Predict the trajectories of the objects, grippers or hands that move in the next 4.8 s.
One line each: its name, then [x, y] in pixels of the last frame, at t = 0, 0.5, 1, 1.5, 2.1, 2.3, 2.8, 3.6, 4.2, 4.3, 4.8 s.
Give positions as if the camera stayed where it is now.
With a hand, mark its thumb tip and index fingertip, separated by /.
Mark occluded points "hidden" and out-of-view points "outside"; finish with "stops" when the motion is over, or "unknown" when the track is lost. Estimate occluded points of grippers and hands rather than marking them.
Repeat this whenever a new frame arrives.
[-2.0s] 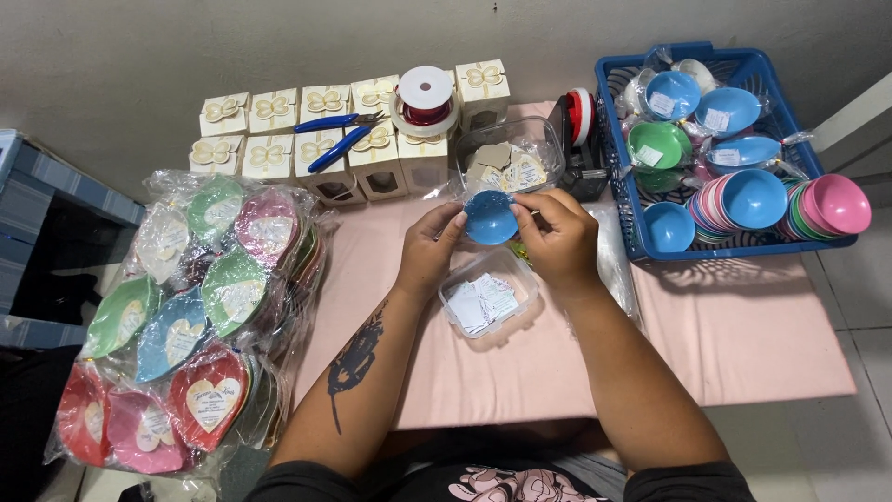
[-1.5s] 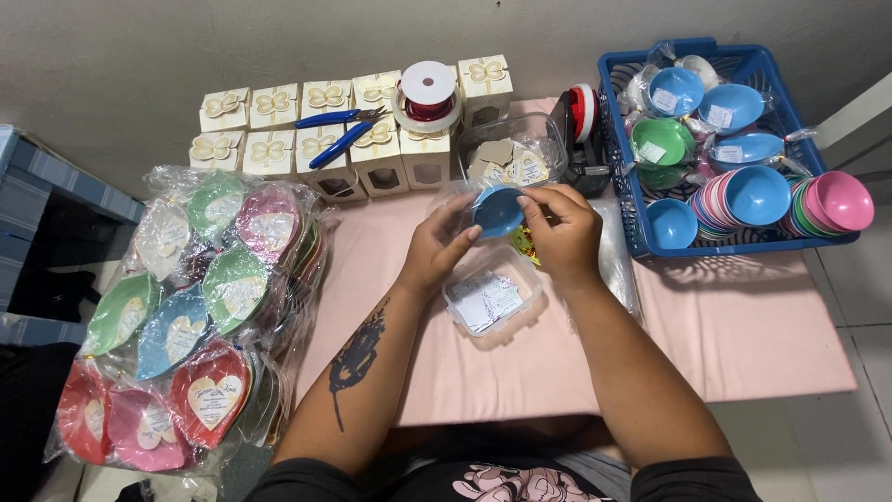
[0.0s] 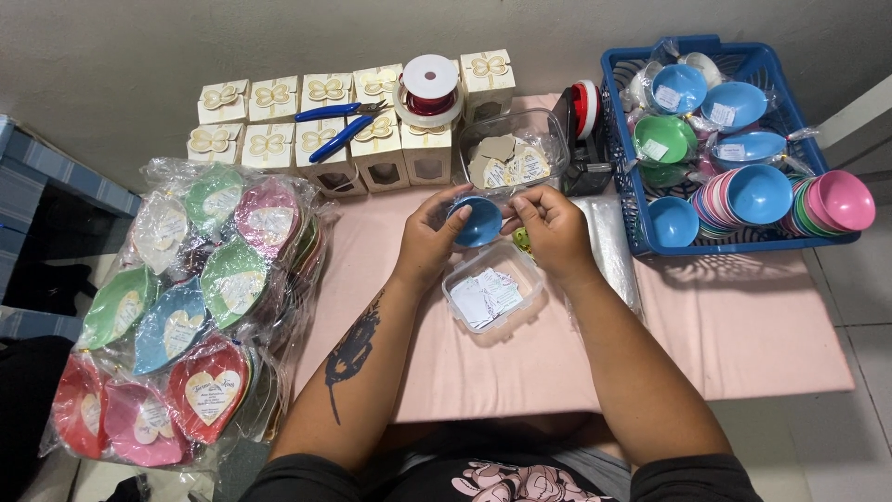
small blue plastic bowl: [475, 220] [465, 224] [459, 213] [466, 219] [456, 213] [453, 210] [465, 216] [472, 218] [475, 213] [471, 212] [470, 220]
small white paper label: hidden hidden hidden hidden [516, 203] [538, 185] [506, 211] [503, 206] [473, 222] [471, 219] [468, 226]
left hand: [471, 207]/[469, 185] [462, 203]/[468, 191] [436, 185]/[447, 187] [450, 190]/[464, 188] [436, 186]/[450, 182] [435, 185]/[451, 178] [446, 190]/[459, 189] [463, 201]/[468, 190] [459, 197]/[466, 187] [453, 192]/[460, 184] [445, 197]/[455, 175]
right hand: [520, 198]/[511, 199] [511, 201]/[510, 204] [479, 299]/[476, 284] [481, 296]/[468, 280] [525, 207]/[525, 198] [552, 186]/[563, 175] [529, 216]/[526, 194] [518, 204]/[518, 195] [520, 198]/[518, 192] [521, 202]/[522, 193] [512, 204]/[512, 203]

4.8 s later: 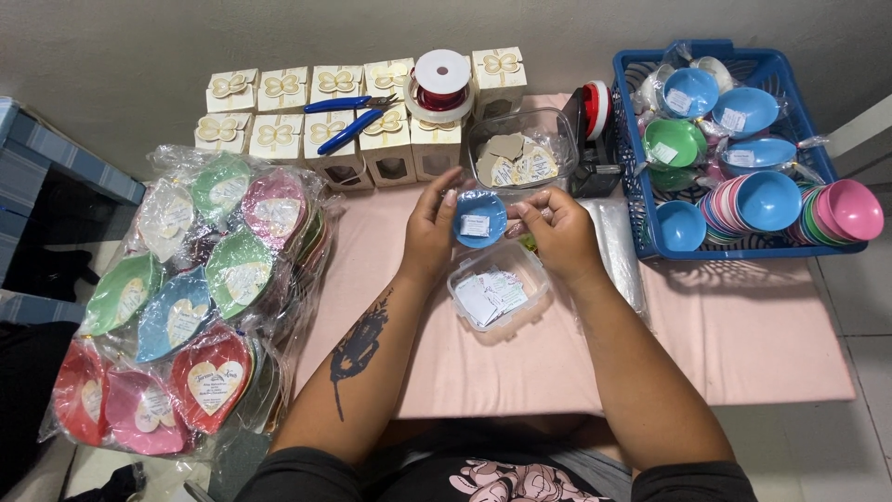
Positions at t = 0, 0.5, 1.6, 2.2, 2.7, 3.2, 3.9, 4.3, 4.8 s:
small blue plastic bowl: [478, 219] [482, 224] [455, 210] [450, 212] [471, 222] [461, 216] [467, 222] [459, 211] [465, 215]
small clear plastic bag: [502, 216] [503, 217] [469, 195] [459, 191] [485, 214] [484, 206] [483, 217] [470, 198] [481, 208]
left hand: [454, 195]/[464, 173] [503, 243]/[494, 193] [443, 200]/[464, 179] [429, 191]/[446, 210] [475, 216]/[484, 199] [473, 215]/[473, 186] [481, 222]/[480, 194] [447, 198]/[474, 182] [472, 214]/[475, 189]
right hand: [520, 204]/[521, 203] [518, 202]/[516, 204] [478, 259]/[469, 212] [471, 259]/[461, 218] [494, 234]/[510, 172] [515, 208]/[545, 166] [485, 236]/[493, 212] [505, 219]/[506, 200] [567, 183]/[566, 181]

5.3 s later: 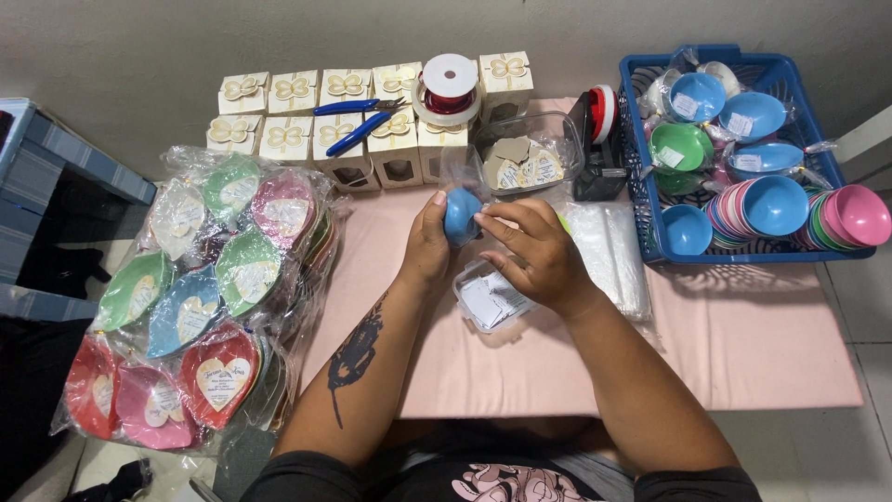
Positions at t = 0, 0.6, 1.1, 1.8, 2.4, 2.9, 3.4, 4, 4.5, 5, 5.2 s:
small blue plastic bowl: [461, 215] [479, 229] [483, 234] [480, 246] [467, 231] [465, 225] [467, 222] [471, 230] [474, 231] stops
small clear plastic bag: [467, 195] [491, 222] [496, 227] [499, 234] [484, 219] [485, 214] [485, 207] [487, 220] [489, 223] [492, 217] [497, 214]
left hand: [441, 191]/[467, 179] [469, 218]/[492, 197] [475, 222]/[499, 203] [501, 253]/[511, 230] [490, 235]/[490, 205] [484, 224]/[482, 205] [486, 215]/[487, 205] [493, 225]/[493, 206] [491, 230]/[491, 206] [492, 232]/[491, 200] [491, 229]/[491, 196]
right hand: [482, 251]/[477, 218] [483, 246]/[483, 215] [496, 229]/[492, 223] [496, 232]/[503, 232] [498, 229]/[502, 218] [498, 229]/[514, 198] [509, 222]/[525, 196] [500, 225]/[499, 222] [505, 228]/[501, 228] [497, 229]/[494, 217] [501, 230]/[513, 187]

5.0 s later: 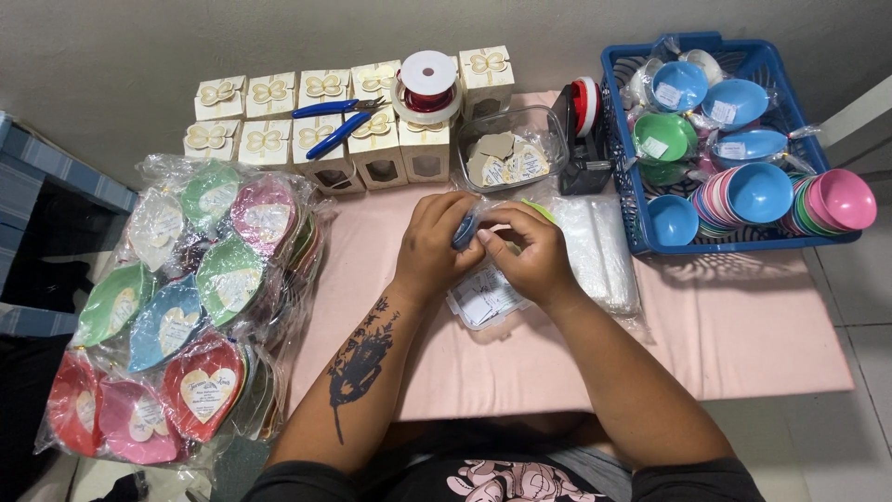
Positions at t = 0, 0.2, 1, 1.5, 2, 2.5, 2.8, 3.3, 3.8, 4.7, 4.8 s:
small clear plastic bag: [478, 218] [483, 214] [492, 217] [491, 224] [495, 224] [491, 222] [477, 218] [488, 227] [481, 206] [487, 229] [487, 230]
left hand: [478, 232]/[476, 200] [478, 230]/[476, 197] [491, 242]/[483, 196] [488, 241]/[484, 207] [494, 240]/[491, 209] [489, 239]/[484, 210] [485, 235]/[481, 209] [493, 242]/[488, 212] [481, 233]/[476, 206] [482, 244]/[487, 221] [481, 245]/[488, 223]
right hand: [483, 230]/[479, 217] [487, 231]/[497, 186] [499, 213]/[503, 198] [499, 218]/[500, 207] [506, 212]/[505, 201] [506, 215]/[503, 197] [516, 218]/[513, 185] [493, 221]/[495, 207] [499, 222]/[504, 191] [489, 240]/[505, 221] [486, 238]/[511, 203]

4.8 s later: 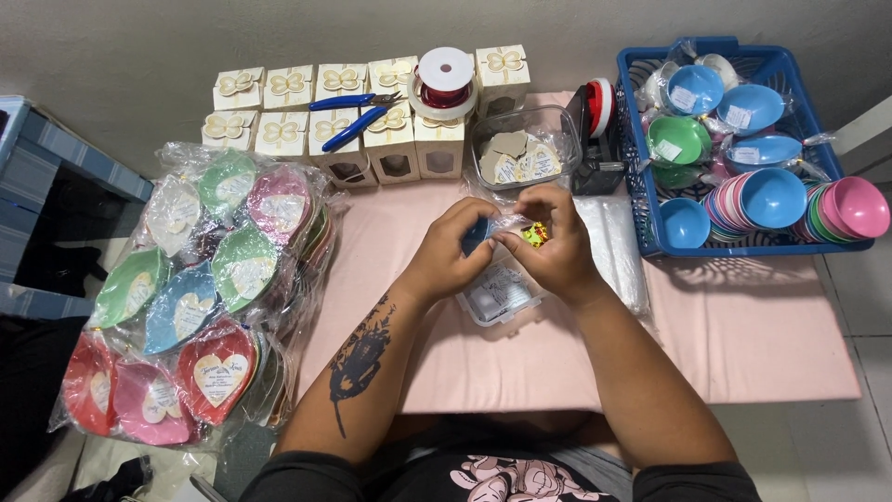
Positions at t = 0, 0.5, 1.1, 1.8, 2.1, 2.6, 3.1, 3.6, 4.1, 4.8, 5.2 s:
left hand: [492, 241]/[500, 219] [492, 249]/[503, 232] [497, 244]/[496, 219] [496, 243]/[493, 230] [497, 244]/[497, 224] [497, 239]/[494, 218] [499, 243]/[494, 190] [505, 239]/[487, 204] [482, 222]/[489, 202] [496, 243]/[493, 199] [487, 233]/[488, 198]
right hand: [498, 234]/[525, 200] [500, 233]/[493, 239] [499, 227]/[503, 236] [500, 237]/[499, 240] [499, 237]/[498, 233] [503, 229]/[499, 225] [506, 224]/[506, 225] [512, 217]/[511, 217] [508, 223]/[503, 226] [507, 224]/[503, 224] [502, 223]/[499, 218]

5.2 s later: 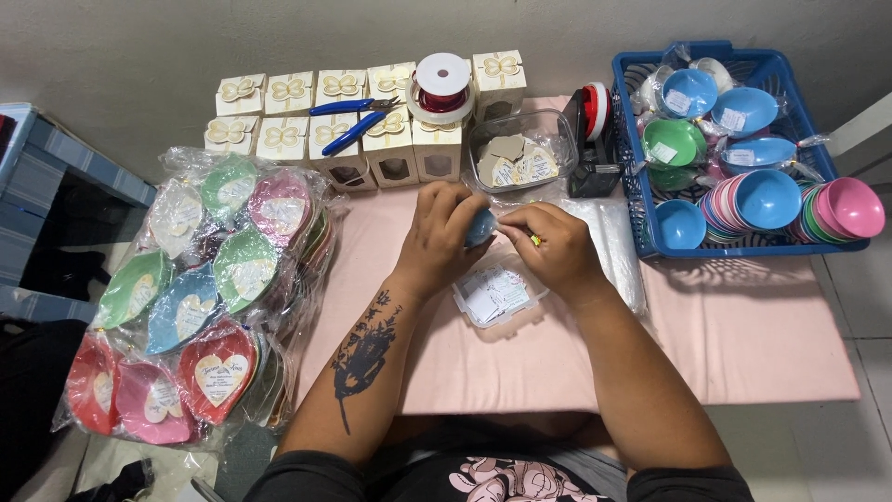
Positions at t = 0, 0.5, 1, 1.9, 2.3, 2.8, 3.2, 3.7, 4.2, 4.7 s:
small blue plastic bowl: [478, 227] [477, 225] [467, 252] [479, 266] [469, 257] [471, 258] [473, 259] [469, 252] [477, 262] [477, 265]
small clear plastic bag: [493, 223] [495, 224] [485, 243] [502, 245] [485, 224] [489, 225] [488, 225] [484, 218] [494, 234] [495, 240]
gold twist tie: hidden hidden hidden hidden hidden hidden hidden [515, 216] [498, 237] [499, 244]
left hand: [487, 236]/[487, 201] [492, 230]/[482, 234] [490, 251]/[481, 235] [505, 248]/[502, 250] [485, 224]/[484, 231] [490, 230]/[486, 238] [490, 230]/[488, 237] [484, 219]/[485, 227] [493, 231]/[495, 241] [495, 236]/[495, 246]
right hand: [502, 225]/[498, 220] [505, 223]/[501, 222] [493, 235]/[490, 238] [520, 213]/[520, 201] [548, 215]/[543, 207] [538, 228]/[538, 223] [536, 230]/[540, 228] [518, 217]/[519, 212] [500, 240]/[501, 240] [503, 246]/[505, 248]

